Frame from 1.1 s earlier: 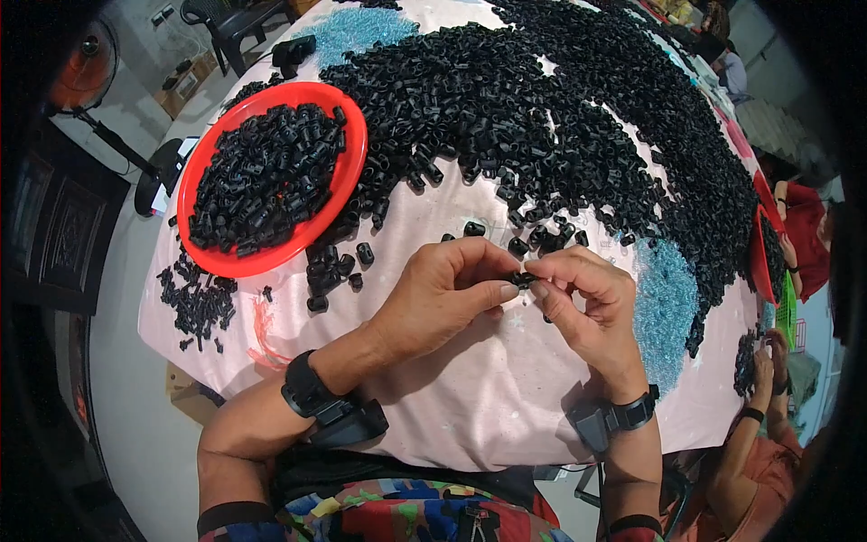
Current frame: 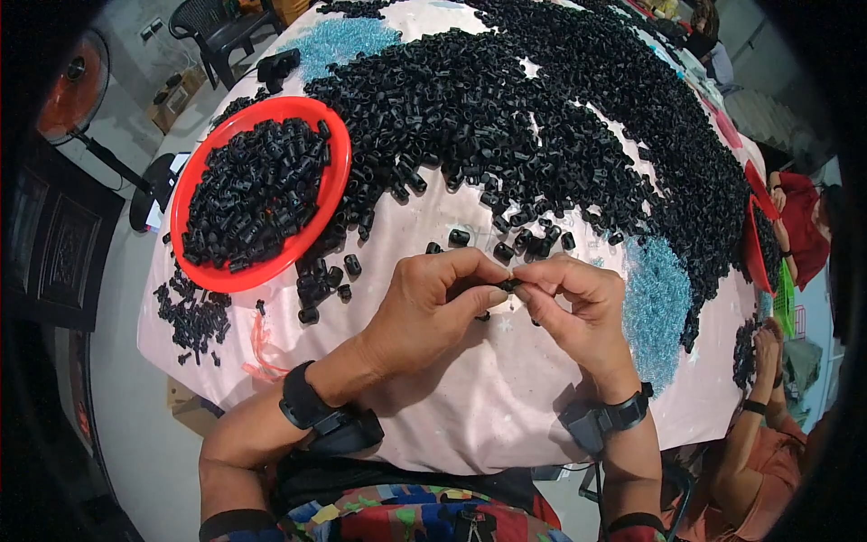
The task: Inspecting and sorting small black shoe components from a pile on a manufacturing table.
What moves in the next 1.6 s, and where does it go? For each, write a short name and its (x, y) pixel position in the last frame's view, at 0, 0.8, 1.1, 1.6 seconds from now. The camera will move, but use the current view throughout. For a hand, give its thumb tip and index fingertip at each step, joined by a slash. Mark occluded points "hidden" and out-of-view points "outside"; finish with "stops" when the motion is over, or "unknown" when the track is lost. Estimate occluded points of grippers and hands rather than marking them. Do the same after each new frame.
left hand: (492, 296)/(500, 282) (497, 297)/(501, 285) (495, 297)/(503, 283) (507, 283)/(510, 286)
right hand: (526, 294)/(516, 277) (524, 295)/(518, 279) (521, 299)/(512, 277) (502, 311)/(509, 266)

